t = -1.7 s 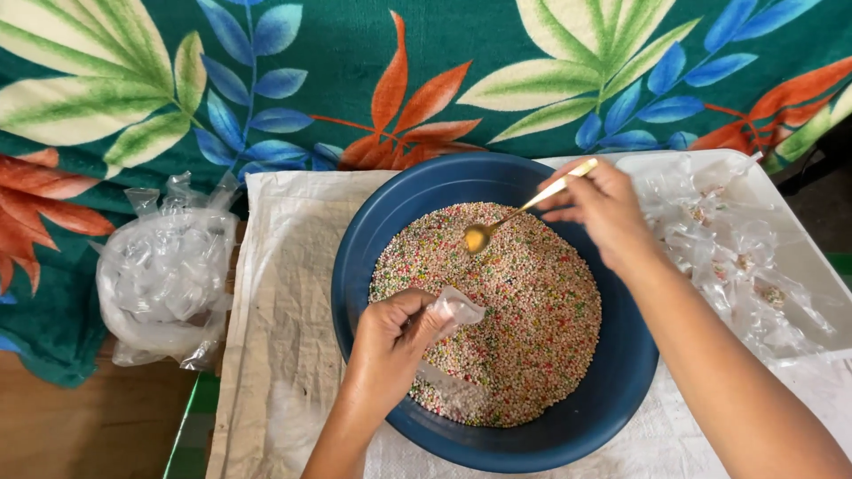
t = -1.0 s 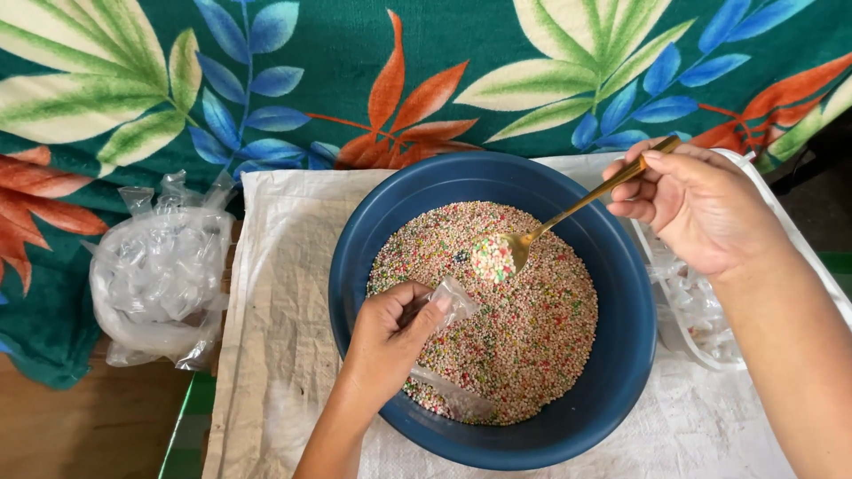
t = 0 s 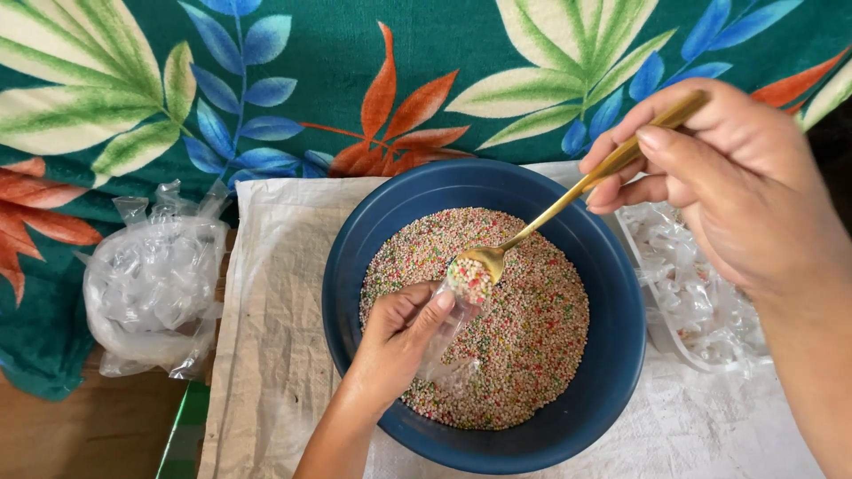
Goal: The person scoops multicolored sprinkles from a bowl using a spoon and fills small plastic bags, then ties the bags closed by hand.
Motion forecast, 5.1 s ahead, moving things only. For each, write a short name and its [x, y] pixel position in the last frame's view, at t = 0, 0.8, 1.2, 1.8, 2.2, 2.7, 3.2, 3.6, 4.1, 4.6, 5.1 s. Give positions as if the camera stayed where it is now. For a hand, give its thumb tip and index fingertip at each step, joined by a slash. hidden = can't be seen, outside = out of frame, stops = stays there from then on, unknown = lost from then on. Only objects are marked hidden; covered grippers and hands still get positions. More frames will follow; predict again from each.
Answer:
gold spoon: [570, 197] [532, 244] [574, 277] [534, 315] [596, 217] [630, 242] [526, 328] [586, 209] [512, 346] [499, 341] [499, 341]
small clear plastic bag: [443, 333] [460, 338] [458, 309] [450, 304] [458, 308] [444, 319] [438, 322] [449, 318] [444, 282] [463, 249] [458, 274]
left hand: [451, 297]/[473, 306] [464, 308]/[483, 324] [456, 308]/[459, 304] [453, 308]/[452, 290] [455, 306]/[461, 293] [450, 313]/[451, 288] [438, 309]/[445, 280] [448, 310]/[452, 278] [437, 281]/[433, 242] [460, 264]/[451, 210] [446, 273]/[449, 227]
right hand: [642, 134]/[623, 144] [483, 308]/[484, 306] [554, 297]/[524, 267] [587, 238]/[567, 263] [702, 135]/[671, 151] [802, 194]/[726, 204] [578, 260]/[566, 275] [706, 121]/[683, 140] [525, 420]/[492, 398] [488, 243]/[493, 252] [488, 248]/[487, 249]

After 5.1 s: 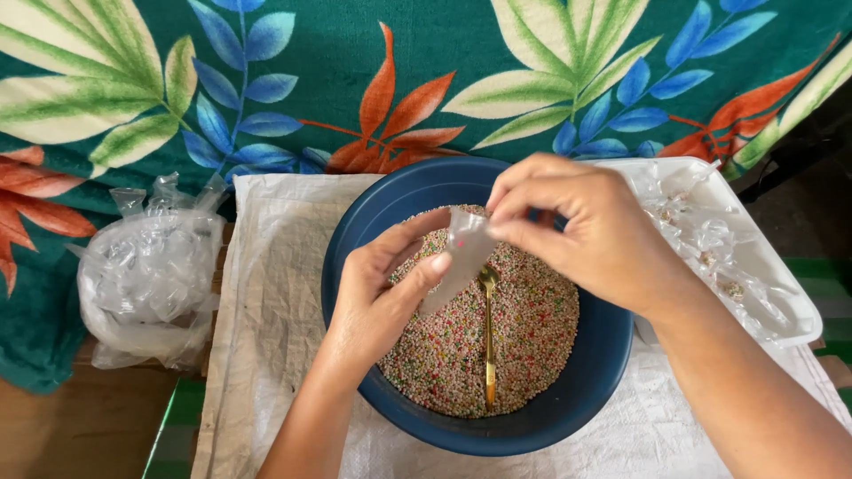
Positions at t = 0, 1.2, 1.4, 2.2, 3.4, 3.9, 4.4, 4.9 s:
small clear plastic bag: [459, 258] [530, 248] [530, 249] [508, 282] [479, 341] [465, 285] [475, 289] [485, 296]
left hand: [448, 256]/[450, 215] [497, 318]/[498, 351] [487, 337]/[487, 370] [461, 324]/[464, 369] [500, 316]/[499, 300] [482, 289]/[479, 281] [477, 302]/[490, 306] [475, 293]/[469, 294]
right hand: [489, 233]/[487, 234] [587, 99]/[606, 112] [597, 96]/[617, 110] [478, 299]/[463, 322] [552, 274]/[552, 325] [470, 315]/[484, 300] [498, 295]/[495, 293] [505, 301]/[497, 306]

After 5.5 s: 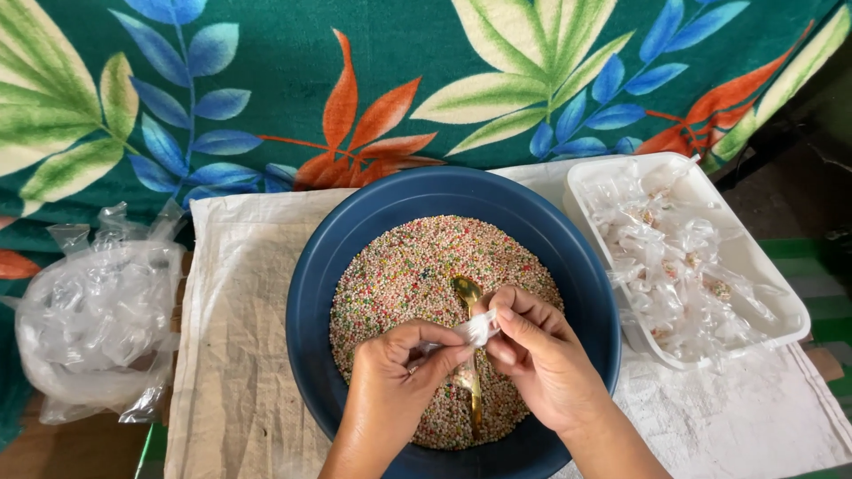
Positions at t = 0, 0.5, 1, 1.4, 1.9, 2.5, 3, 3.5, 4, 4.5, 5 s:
gold spoon: [474, 357] [474, 357] [474, 357] [474, 357] [474, 357] [474, 357] [474, 357] [474, 357] [474, 357] [455, 349] [479, 284]
small clear plastic bag: [473, 339] [559, 244] hidden hidden hidden hidden hidden hidden hidden hidden hidden
small clear plastic bag: hidden hidden hidden hidden [33, 259] [105, 220] [404, 323] [467, 346] [442, 398] [376, 371] [393, 393]
left hand: [469, 355]/[465, 349] [460, 390]/[444, 325] [134, 369]/[128, 353] [11, 319]/outside outside [9, 223]/outside [375, 380]/[369, 372] [399, 411]/[382, 411] [462, 347]/[459, 349] [378, 311]/[374, 329] [402, 331]/[410, 316]
right hand: [498, 310]/[499, 316] [605, 239]/[607, 244] [562, 291]/[557, 266] [491, 397]/[481, 368] [494, 396]/[483, 366] [477, 409]/[430, 362] [483, 278]/[448, 281] [523, 275]/[481, 280] [444, 383]/[420, 320] [468, 370]/[441, 369] [496, 261]/[485, 266]

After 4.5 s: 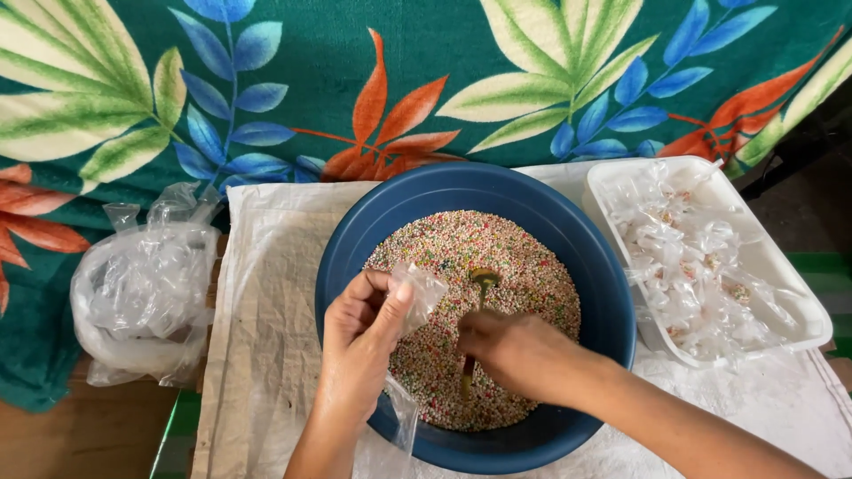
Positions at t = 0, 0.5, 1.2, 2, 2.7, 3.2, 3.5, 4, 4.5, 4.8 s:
gold spoon: [475, 333] [501, 272] [553, 230] [496, 360] [476, 350] stops
small clear plastic bag: [402, 343] [416, 367] [419, 362] [410, 338] [499, 230] [484, 287] [487, 266] [507, 233] [553, 242] [533, 252]
left hand: [406, 287]/[401, 304] [427, 309]/[435, 296] [431, 305]/[434, 307] [443, 281]/[435, 255] [464, 272]/[464, 244] [429, 298]/[418, 259] [503, 273]/[514, 252] [518, 235]/[534, 266] [498, 322]/[503, 357] [476, 352]/[481, 391]
right hand: [486, 354]/[460, 352] [518, 251]/[507, 255] [609, 186]/[591, 189] [495, 407]/[471, 390] [571, 145]/[587, 144] [515, 251]/[513, 253] [515, 248]/[517, 247] [516, 188]/[515, 211] [669, 55]/[654, 77] [626, 93]/[616, 104]

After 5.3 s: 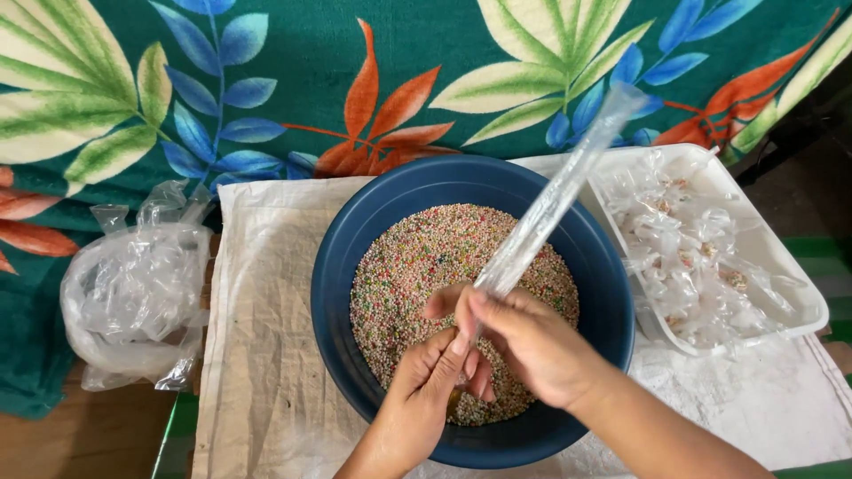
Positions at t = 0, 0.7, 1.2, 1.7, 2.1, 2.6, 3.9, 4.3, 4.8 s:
small clear plastic bag: [532, 233] [526, 320] [502, 351] [490, 355] [480, 356] [448, 289] [470, 307] stops
left hand: [464, 341]/[468, 377] [510, 375]/[476, 368] [506, 340]/[515, 319] [484, 349]/[474, 333] [502, 339]/[489, 335] [458, 288]/[452, 292] [489, 334]/[465, 304] [451, 311]/[453, 297] [459, 324]/[462, 314]
right hand: [469, 298]/[471, 342] [679, 162]/[657, 261] [540, 287]/[557, 348] [487, 300]/[480, 332] [567, 231]/[559, 292] [450, 342]/[461, 326] [484, 300]/[477, 302] [492, 310]/[490, 304] [486, 323]/[493, 303]

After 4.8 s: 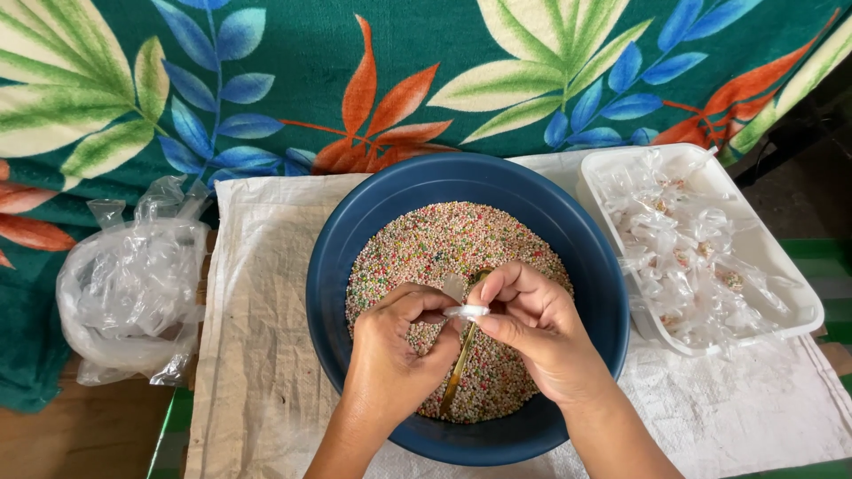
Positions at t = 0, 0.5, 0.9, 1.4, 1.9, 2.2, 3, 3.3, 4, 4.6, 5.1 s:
gold spoon: [467, 343] [467, 343] [467, 343] [467, 343] [467, 343] [467, 343] [467, 343] [467, 343] [513, 225] [501, 217] [547, 192]
small clear plastic bag: [465, 311] [498, 303] hidden hidden hidden hidden hidden hidden hidden hidden hidden
small clear plastic bag: hidden hidden hidden hidden [110, 338] [75, 279] [467, 272] [423, 328] [393, 347] [390, 353] [392, 363]
left hand: [454, 322]/[457, 311] [493, 355]/[474, 298] [262, 335]/[243, 292] [167, 370]/[150, 340] [73, 300]/[67, 305] [82, 236]/[34, 223] [442, 396]/[429, 348] [429, 288]/[427, 295] [393, 293]/[396, 304] [416, 304]/[418, 309] [420, 313]/[432, 308]
right hand: [480, 321]/[488, 301] [511, 286]/[508, 282] [677, 171]/[667, 162] [487, 379]/[479, 359] [488, 377]/[481, 357] [493, 375]/[484, 356] [452, 277]/[421, 276] [427, 376]/[423, 380] [546, 182]/[528, 195] [548, 176]/[533, 183] [614, 133]/[598, 141]

